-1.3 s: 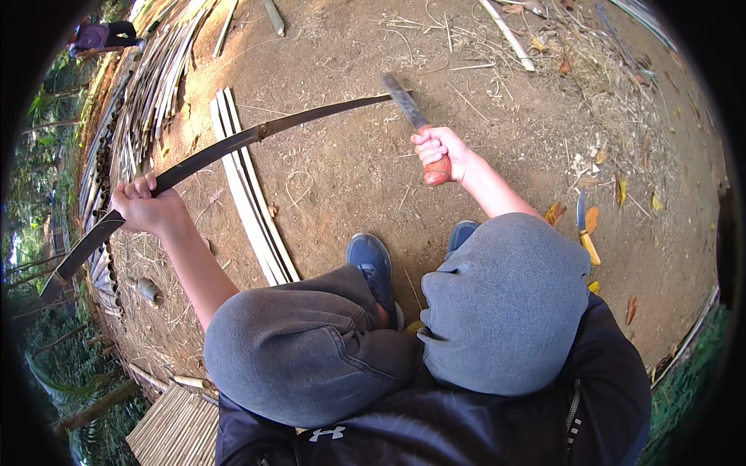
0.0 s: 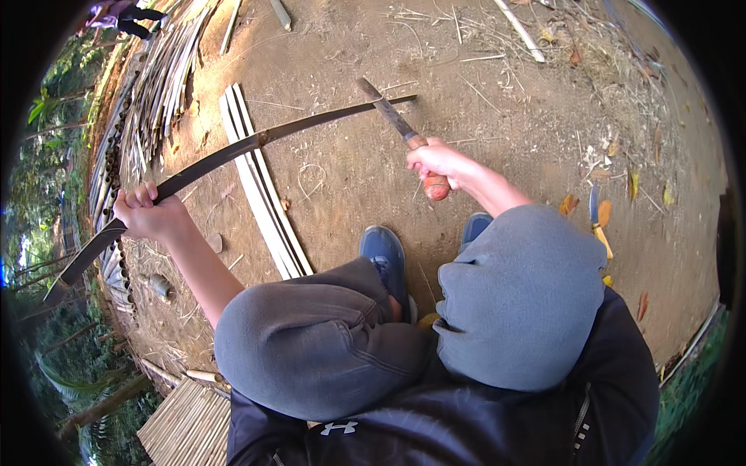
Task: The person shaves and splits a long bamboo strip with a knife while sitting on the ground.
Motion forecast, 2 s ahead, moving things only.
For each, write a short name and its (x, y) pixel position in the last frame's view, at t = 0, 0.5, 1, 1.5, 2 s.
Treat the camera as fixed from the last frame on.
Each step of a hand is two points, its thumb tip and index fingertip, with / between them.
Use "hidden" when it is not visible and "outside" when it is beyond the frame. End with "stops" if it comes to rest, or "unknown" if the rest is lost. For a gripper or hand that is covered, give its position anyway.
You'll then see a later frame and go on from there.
large knife with reddish wooden handle: (409, 135) (406, 132) (414, 134) (468, 122) (495, 151)
left hand: (122, 193)/(129, 198) (119, 191)/(127, 200) (109, 184)/(122, 201) (123, 188)/(130, 197) (111, 151)/(120, 165)
right hand: (417, 160)/(420, 156) (405, 165)/(409, 161) (414, 161)/(421, 155) (462, 147)/(467, 143) (496, 176)/(504, 170)

